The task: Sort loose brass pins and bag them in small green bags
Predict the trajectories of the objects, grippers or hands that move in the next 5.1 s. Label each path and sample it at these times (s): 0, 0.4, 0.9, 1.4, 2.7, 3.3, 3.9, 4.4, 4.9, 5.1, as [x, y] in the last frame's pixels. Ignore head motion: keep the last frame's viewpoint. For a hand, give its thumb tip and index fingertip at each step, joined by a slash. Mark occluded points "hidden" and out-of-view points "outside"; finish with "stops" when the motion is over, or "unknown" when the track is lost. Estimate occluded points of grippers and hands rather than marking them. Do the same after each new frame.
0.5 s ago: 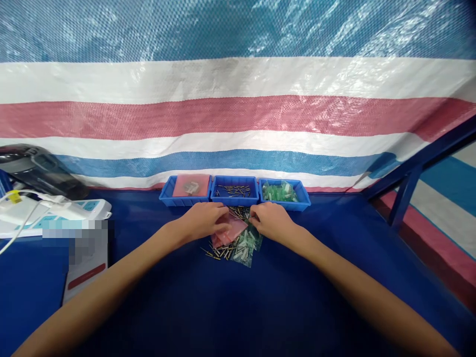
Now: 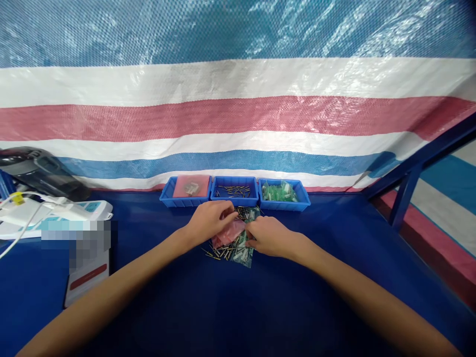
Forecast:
small green zip bag: [243, 252] [250, 234] [241, 213] [239, 212] [238, 213] [237, 212] [238, 211] [240, 210] [238, 213] [237, 215]
left hand: [237, 215]/[231, 217] [236, 211]/[241, 209] [238, 216]/[233, 222] [236, 214]/[231, 221] [229, 213]/[231, 216] [233, 216]/[222, 229] [230, 211]/[230, 216] [232, 211]/[233, 215] [236, 215]/[235, 217] [233, 213]/[230, 223]
right hand: [248, 243]/[253, 241] [253, 214]/[253, 218] [249, 209]/[248, 204] [243, 213]/[245, 219] [241, 217]/[244, 224] [245, 216]/[243, 215] [247, 212]/[243, 211] [245, 213]/[250, 222] [245, 214]/[243, 216] [243, 217]/[241, 214]

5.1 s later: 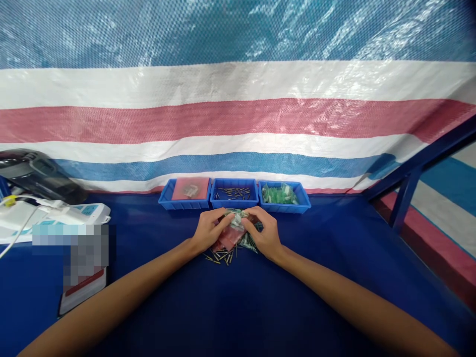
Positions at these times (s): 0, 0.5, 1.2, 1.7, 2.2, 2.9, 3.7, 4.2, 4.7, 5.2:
small green zip bag: [237, 218] [238, 216] [238, 215] [238, 215] [276, 187] [271, 190] stops
pink bag of small parts: [232, 236] [232, 236] [232, 236] [232, 236] [232, 236] [232, 236] [229, 230] [226, 222] [236, 207] [240, 206]
left hand: [233, 216]/[230, 226] [238, 221]/[238, 218] [237, 220]/[238, 216] [234, 217]/[234, 212] [230, 212]/[232, 205] [230, 212]/[233, 208] [220, 206]/[223, 202] [212, 203]/[219, 200] [229, 211]/[224, 198] [230, 213]/[220, 193]
right hand: [243, 220]/[242, 218] [247, 216]/[245, 220] [245, 217]/[243, 217] [245, 213]/[243, 214] [284, 179]/[286, 182] [278, 187]/[277, 185] [245, 233]/[235, 227] [245, 214]/[239, 216] [250, 208]/[249, 209] [248, 206]/[248, 204]

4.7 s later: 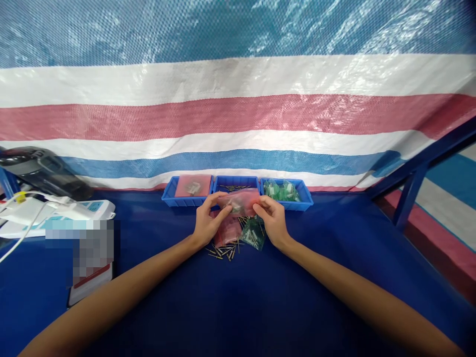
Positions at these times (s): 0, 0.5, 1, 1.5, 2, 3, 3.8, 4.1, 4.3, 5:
pink bag of small parts: [239, 202] [243, 202] [241, 210] [242, 210] [248, 194] [241, 208] [206, 168] [194, 184] [197, 184] [202, 184]
left hand: [231, 208]/[227, 195] [232, 209]/[223, 189] [232, 201]/[232, 188] [234, 202]/[238, 199] [242, 209]/[242, 200] [234, 207]/[237, 201] [192, 163]/[192, 169] [185, 183]/[170, 191] [193, 180]/[190, 178] [200, 184]/[198, 180]
right hand: [253, 204]/[251, 205] [250, 202]/[251, 200] [253, 201]/[249, 202] [256, 201]/[247, 202] [267, 188]/[265, 191] [255, 209]/[255, 215] [260, 199]/[253, 194] [259, 199]/[252, 195] [259, 199]/[251, 196] [256, 217]/[258, 220]

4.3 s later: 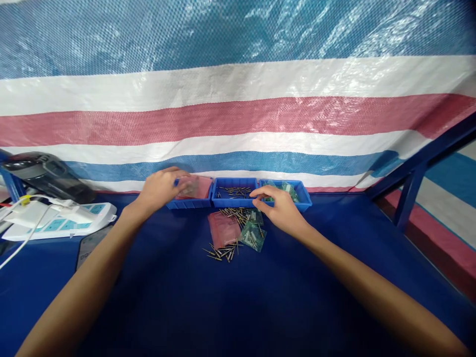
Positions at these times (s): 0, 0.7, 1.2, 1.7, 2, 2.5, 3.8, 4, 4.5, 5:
pile of loose brass pins: [223, 253] [223, 253] [223, 253] [227, 251] [228, 252] [228, 251] [240, 255] [240, 255] [241, 249] [238, 244]
left hand: [192, 182]/[190, 180] [199, 187]/[198, 183] [211, 258]/[213, 238] [217, 252]/[213, 247] [219, 248]/[216, 249] [221, 247]/[222, 246] [223, 328]/[238, 271] outside/[244, 309] [226, 254]/[228, 235] [234, 257]/[235, 216]
right hand: [256, 200]/[249, 198] [254, 218]/[257, 221] [248, 243]/[253, 236] [233, 257]/[237, 243] [230, 261]/[234, 245] [234, 249]/[233, 244] [259, 330]/[243, 273] [261, 353]/[245, 299] [245, 261]/[245, 225] unknown

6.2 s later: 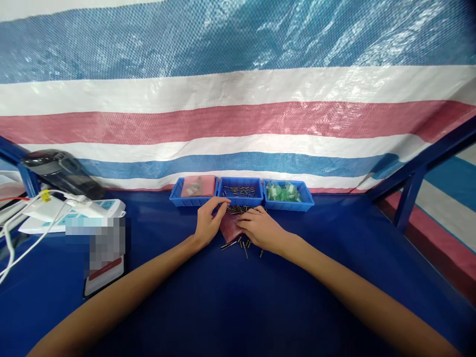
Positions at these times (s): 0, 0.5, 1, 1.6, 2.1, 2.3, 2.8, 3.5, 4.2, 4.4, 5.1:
pink bag of small parts: [231, 227] [246, 210] [241, 214] [241, 205] [242, 213] [242, 201] [242, 212] [216, 172] [205, 183] [205, 183] [197, 185]
left hand: [226, 203]/[231, 203] [233, 207]/[235, 197] [226, 204]/[239, 202] [236, 201]/[236, 197] [229, 213]/[237, 207] [223, 192]/[228, 183] [239, 206]/[234, 212] [207, 178]/[210, 169] [199, 178]/[200, 172] [207, 188]/[206, 181] [221, 206]/[220, 188]
right hand: [243, 229]/[238, 229] [249, 197]/[247, 205] [259, 202]/[254, 205] [254, 203]/[255, 204] [252, 201]/[247, 199] [255, 200]/[255, 197] [251, 209]/[252, 211] [258, 197]/[255, 196] [255, 204]/[251, 207] [255, 205]/[251, 208] [258, 217]/[250, 208]

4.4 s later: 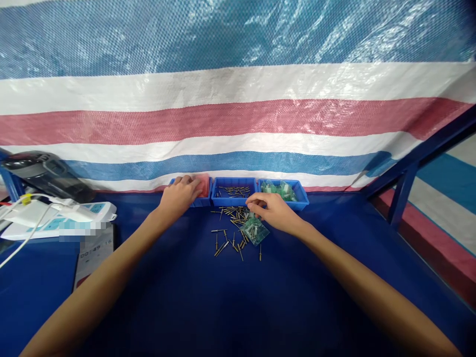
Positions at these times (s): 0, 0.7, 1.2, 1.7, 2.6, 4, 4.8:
small green zip bag: [256, 231] [256, 231] [247, 232] [242, 225] [246, 223] [239, 201] [240, 206]
pile of loose brass pins: [235, 231] [235, 231] [237, 227] [236, 221] stops
left hand: [201, 189]/[200, 182] [215, 207]/[214, 189] [245, 255]/[240, 217] [240, 236]/[240, 211] [225, 241]/[231, 220] [232, 206]/[232, 205] [235, 210]/[235, 211]
right hand: [249, 205]/[245, 208] [252, 217]/[245, 209] [253, 253]/[247, 220] [241, 240]/[243, 213] [256, 235]/[257, 238] [249, 205]/[251, 209] [245, 210]/[243, 211]

